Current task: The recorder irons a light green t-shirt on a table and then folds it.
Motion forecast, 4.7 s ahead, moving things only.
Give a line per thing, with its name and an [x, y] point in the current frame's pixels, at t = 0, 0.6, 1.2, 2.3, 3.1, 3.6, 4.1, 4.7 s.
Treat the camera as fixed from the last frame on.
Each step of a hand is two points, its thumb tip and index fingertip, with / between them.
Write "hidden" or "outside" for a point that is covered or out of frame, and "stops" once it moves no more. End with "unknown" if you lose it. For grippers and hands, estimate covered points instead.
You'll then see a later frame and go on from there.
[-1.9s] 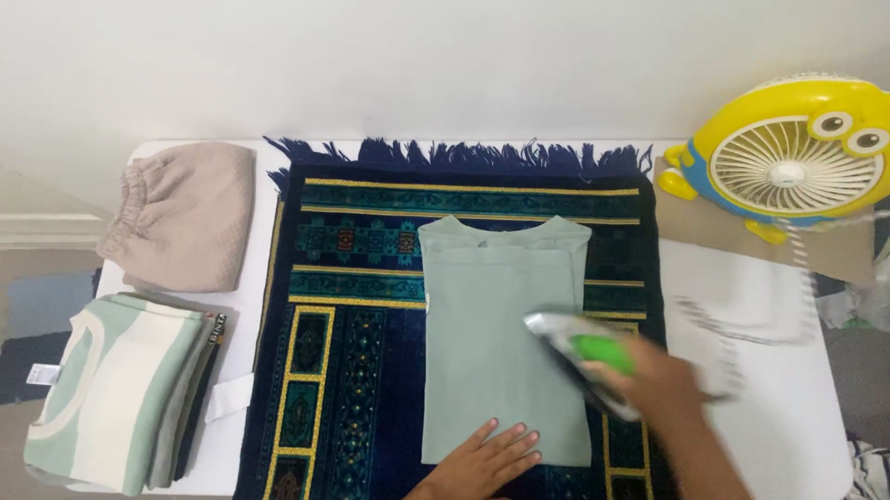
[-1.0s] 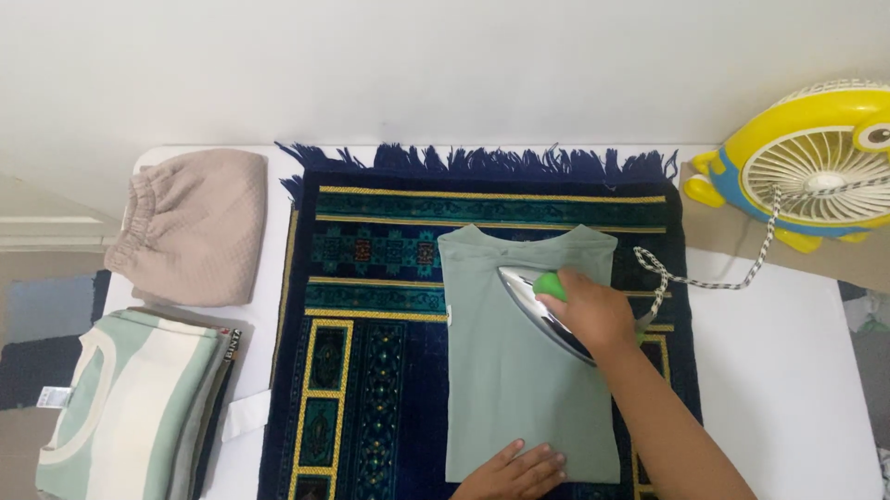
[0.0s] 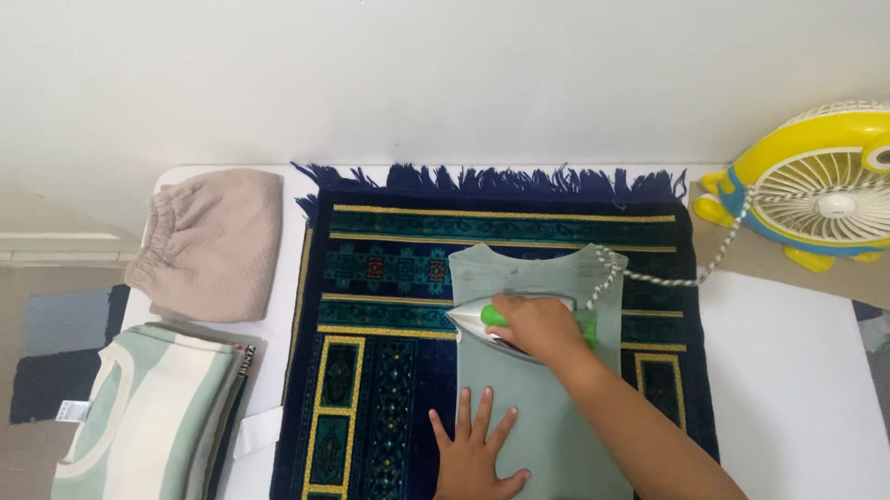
green and silver clothes iron: [517, 325] [518, 302] [613, 323] [637, 466] [585, 483] [529, 427] [530, 499] [793, 393]
left hand: [524, 473]/[511, 410] [521, 470]/[507, 406] [520, 445]/[502, 380] [489, 480]/[473, 411] outside/[427, 461] [418, 488]/[415, 459] [407, 466]/[402, 447] outside/[485, 477]
right hand: [490, 325]/[505, 300] [490, 293]/[511, 275] [606, 298]/[635, 299] [629, 432]/[665, 426] [558, 495]/[568, 458] [494, 427]/[519, 399] outside/[515, 477] [762, 395]/[772, 386]

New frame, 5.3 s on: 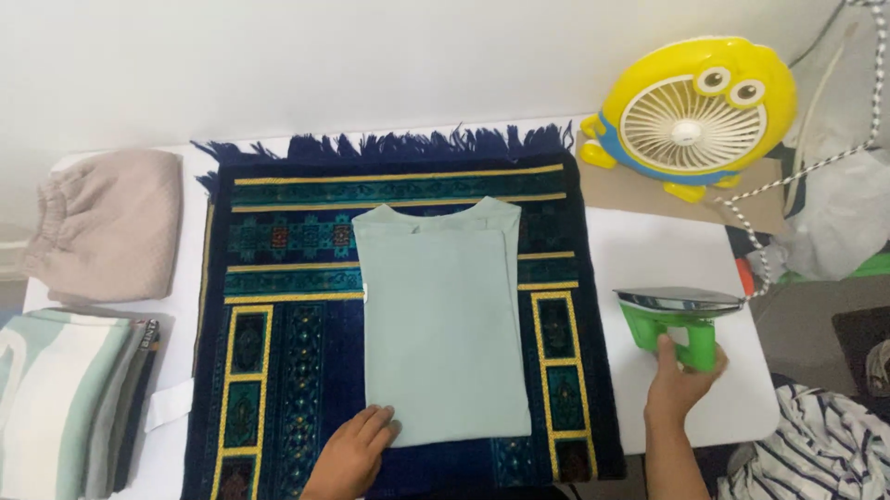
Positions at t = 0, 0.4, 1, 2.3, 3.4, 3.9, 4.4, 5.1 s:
green and silver clothes iron: [677, 324] [670, 308] [670, 308] [670, 308] [670, 308] [668, 318] [462, 309] [468, 341]
light green t-shirt: [442, 324] [442, 324] [437, 308] [450, 302] [435, 301] stops
left hand: [377, 448]/[394, 424] [385, 438]/[388, 410] [376, 425]/[361, 398] [385, 275]/[385, 278] [443, 323]/[422, 276] [451, 374]/[443, 314] [412, 363]/[390, 310] [414, 361]/[391, 304]
right hand: [667, 338]/[686, 338] [520, 416]/[534, 416] [526, 413]/[534, 411] [500, 256]/[502, 251] [530, 318]/[562, 293] [667, 342]/[681, 335] [473, 295]/[493, 294] [472, 320]/[503, 310]

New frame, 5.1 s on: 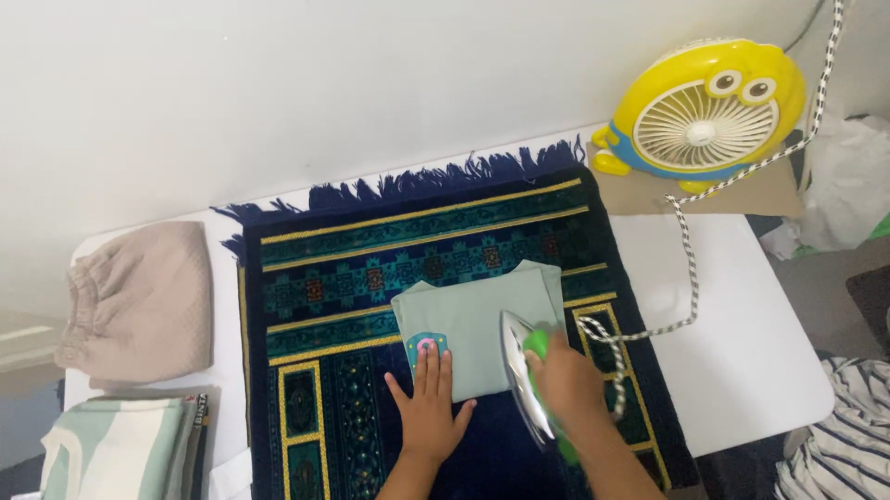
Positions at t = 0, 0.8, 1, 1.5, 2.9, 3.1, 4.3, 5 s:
green and silver clothes iron: [537, 381] [576, 362] [517, 357] [486, 371] [633, 385] [657, 393] [469, 350] [477, 308]
left hand: [474, 402]/[444, 346] [471, 412]/[450, 356] [436, 407]/[407, 370] [428, 402]/[406, 371] [503, 395]/[511, 352] [507, 376]/[513, 347] [497, 483]/[491, 444] [475, 397]/[442, 348]
right hand: [529, 353]/[558, 339] [565, 327]/[593, 320] [513, 337]/[541, 327] [476, 344]/[501, 322] [627, 362]/[660, 355] [653, 369]/[686, 364] [449, 329]/[471, 307] [461, 287]/[482, 274]

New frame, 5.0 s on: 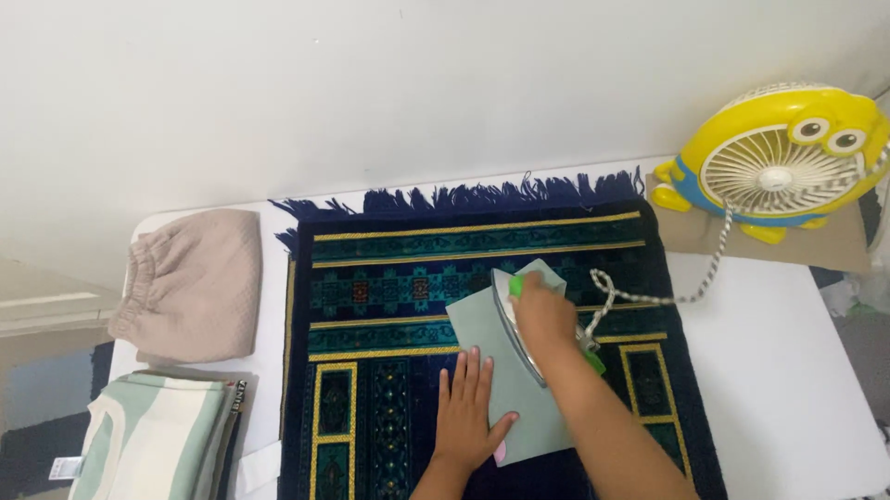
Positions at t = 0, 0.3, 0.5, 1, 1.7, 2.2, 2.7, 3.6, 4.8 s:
green and silver clothes iron: [528, 325] [552, 304] [550, 290] [507, 395] [571, 405] [689, 454] [802, 358] [803, 371] hidden
light green t-shirt: [526, 364] [526, 364] [526, 364] [526, 364] [526, 364] [518, 359] [506, 363] [501, 390] [175, 456]
left hand: [512, 414]/[483, 360] [515, 413]/[482, 356] [510, 412]/[480, 355] [418, 377]/[412, 354] [518, 415]/[494, 360] [485, 389]/[447, 359] [472, 365]/[454, 362] [519, 406]/[494, 386] outside/[228, 499]
right hand: [509, 301]/[531, 290] [537, 279]/[558, 273] [540, 264]/[561, 259] [495, 379]/[519, 355] [560, 390]/[590, 384] [675, 422]/[703, 410] [816, 369]/[810, 373] [622, 409]/[547, 425] [229, 369]/[242, 360]

